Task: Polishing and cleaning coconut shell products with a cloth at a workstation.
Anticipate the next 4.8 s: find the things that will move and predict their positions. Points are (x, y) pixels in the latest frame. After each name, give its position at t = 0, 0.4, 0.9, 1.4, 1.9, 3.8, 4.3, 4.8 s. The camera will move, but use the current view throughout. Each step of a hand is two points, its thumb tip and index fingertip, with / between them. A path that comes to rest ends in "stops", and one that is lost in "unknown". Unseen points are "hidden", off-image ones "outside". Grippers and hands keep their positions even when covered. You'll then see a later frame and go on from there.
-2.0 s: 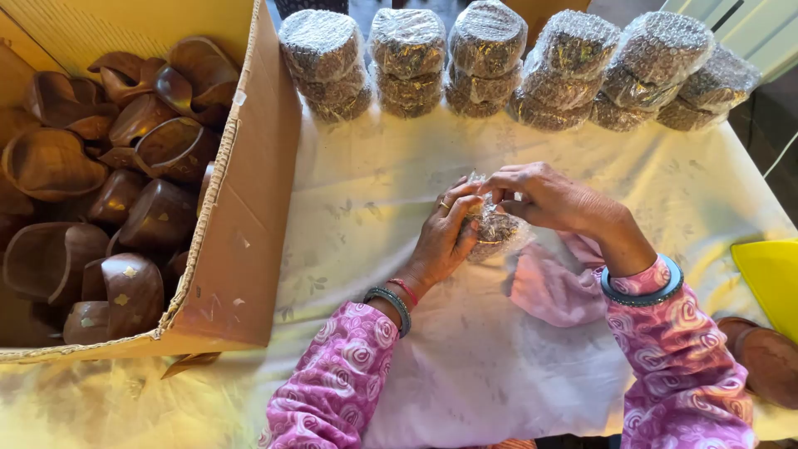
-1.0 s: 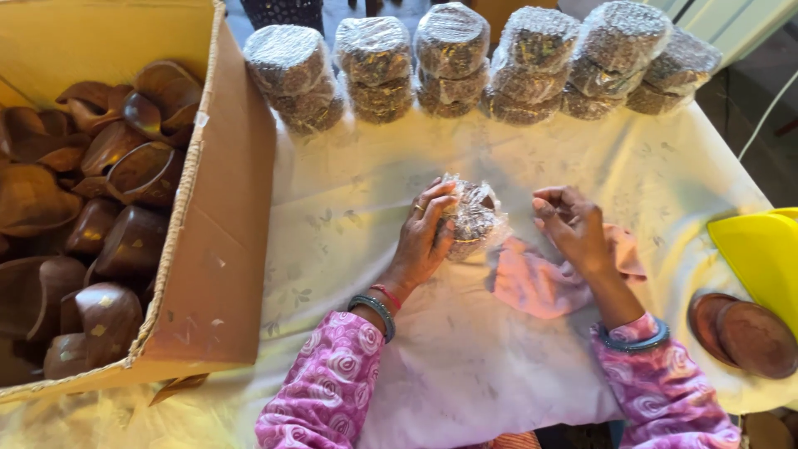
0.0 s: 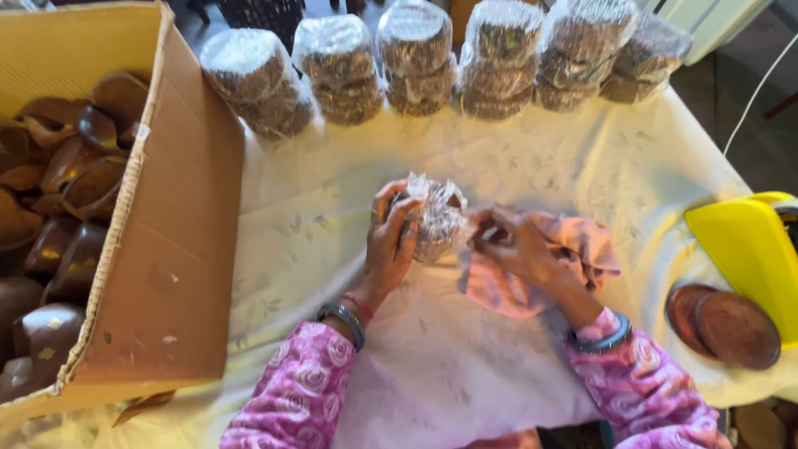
strip of clear tape: hidden hidden hidden outside outside hidden (482, 239) (463, 215)
right hand: (475, 244)/(473, 225) (482, 231)/(475, 214) (566, 272)/(558, 260) outside outside (699, 316)/(705, 302) (503, 257)/(497, 248) (474, 226)/(472, 216)

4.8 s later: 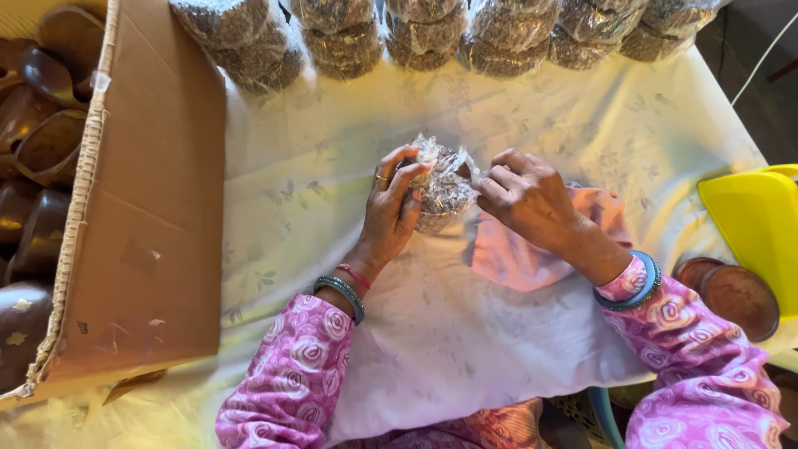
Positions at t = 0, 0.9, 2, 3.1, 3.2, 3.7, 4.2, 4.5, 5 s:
bubble-wrapped wooden holder: (441, 186) (444, 184) (441, 183) (451, 181) (449, 179) (451, 177) (444, 181) (443, 179) (450, 172)
strip of clear tape: (474, 182) (478, 167) (473, 154) hidden hidden hidden hidden hidden hidden
left hand: (415, 187)/(425, 163) (415, 190)/(427, 165) (415, 191)/(425, 166) (427, 184)/(431, 156) (430, 184)/(429, 147) (455, 222)/(441, 160) (433, 199)/(416, 130) (429, 215)/(432, 172) (437, 207)/(429, 170)
right hand: (485, 195)/(484, 184) (489, 176)/(490, 165) (473, 165)/(483, 126) (454, 230)/(472, 122) (451, 226)/(476, 121) (463, 224)/(467, 131) (460, 221)/(443, 183) (463, 219)/(445, 183) (459, 214)/(488, 122)

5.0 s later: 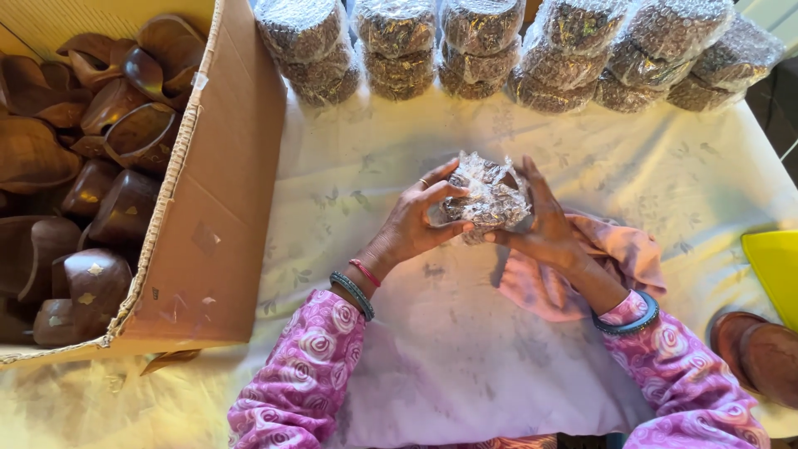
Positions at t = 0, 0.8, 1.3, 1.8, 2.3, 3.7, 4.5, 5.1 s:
bubble-wrapped wooden holder: (485, 197) (487, 191) (481, 197) (485, 194) (485, 192) (465, 202) (476, 201) (478, 197)
left hand: (470, 229)/(466, 193) (475, 216)/(471, 199) (461, 215)/(473, 197) (473, 228)/(480, 206) (476, 230)/(484, 201) (461, 229)/(466, 214) (468, 229)/(474, 214) (469, 227)/(474, 212)
right hand: (489, 238)/(526, 155) (502, 223)/(503, 158) (482, 245)/(498, 219) (483, 235)/(491, 224) (490, 230)/(493, 220) outside outside outside

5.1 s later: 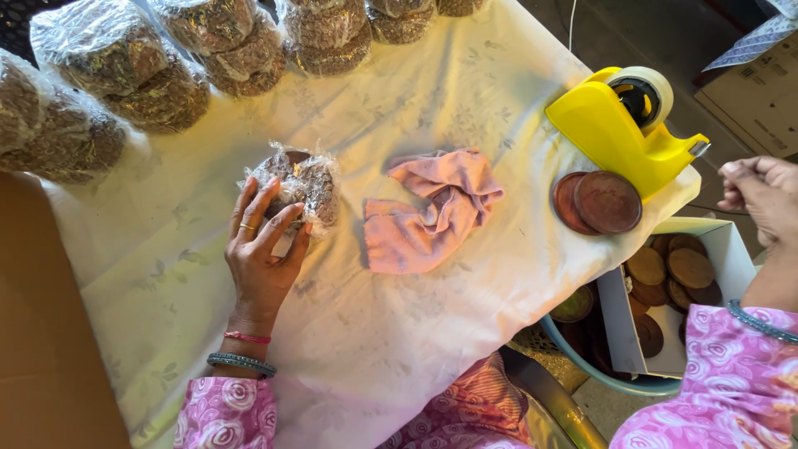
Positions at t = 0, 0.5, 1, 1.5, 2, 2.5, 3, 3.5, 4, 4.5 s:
bubble-wrapped wooden holder: (297, 191) (306, 189) (298, 185) (304, 180) (296, 181) (297, 182) (293, 182) (293, 185) (283, 190) (280, 192)
strip of clear tape: (721, 172) (622, 190) (497, 212) (333, 241) (316, 216) (311, 214) (298, 213) hidden hidden hidden
left hand: (306, 224)/(300, 209) (313, 221)/(307, 204) (315, 217)/(307, 200) (319, 213)/(309, 194) (321, 214)/(308, 193) (316, 221)/(307, 194) (319, 216)/(308, 195) (322, 223)/(307, 199) (317, 218)/(303, 199) (319, 219)/(269, 176)

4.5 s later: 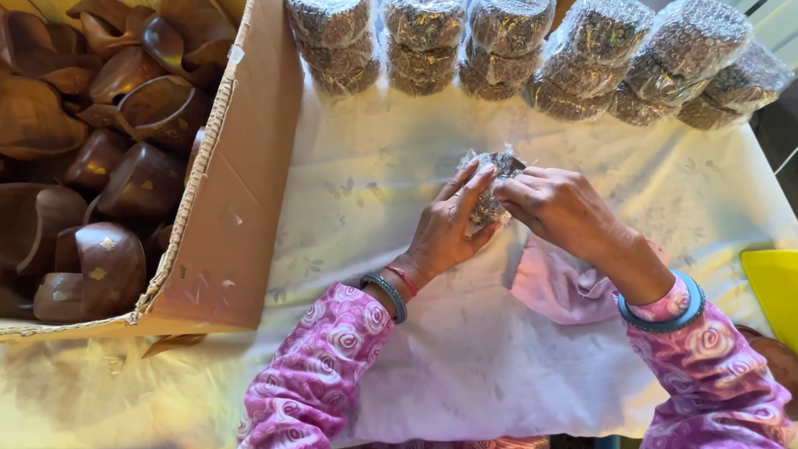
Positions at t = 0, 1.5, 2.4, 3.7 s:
left hand: (498, 224)/(490, 169) (500, 224)/(494, 201) (481, 193)/(477, 156) (491, 204)/(481, 185)
right hand: (505, 212)/(500, 194) (531, 202)/(542, 171) (525, 201)/(520, 177) (589, 248)/(629, 197)

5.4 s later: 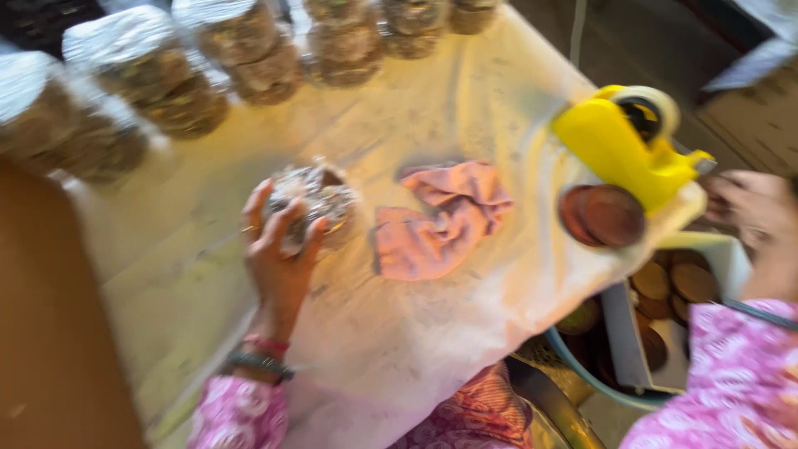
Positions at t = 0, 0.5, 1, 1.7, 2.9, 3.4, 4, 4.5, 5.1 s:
bubble-wrapped wooden holder: (312, 207) (315, 203) (326, 202) (338, 196) (338, 200) (334, 193) (305, 214) (343, 198) (344, 190)
strip of clear tape: (704, 182) (530, 173) (303, 161) (326, 149) hidden hidden hidden hidden hidden
left hand: (324, 221)/(299, 204) (330, 220)/(305, 204) (341, 215)/(316, 196) (342, 213)/(319, 192) (289, 205)/(281, 186) (277, 199)/(296, 177) (238, 216)/(293, 180) (274, 203)/(332, 177) (309, 212)/(321, 187)
right hand: (714, 180)/(707, 188) (564, 151)/(564, 158) (301, 160)/(323, 155) (320, 164)/(323, 154) (365, 211)/(359, 171) (357, 229)/(362, 167) (343, 258)/(352, 180) (359, 229)/(365, 150) (350, 232)/(386, 140)

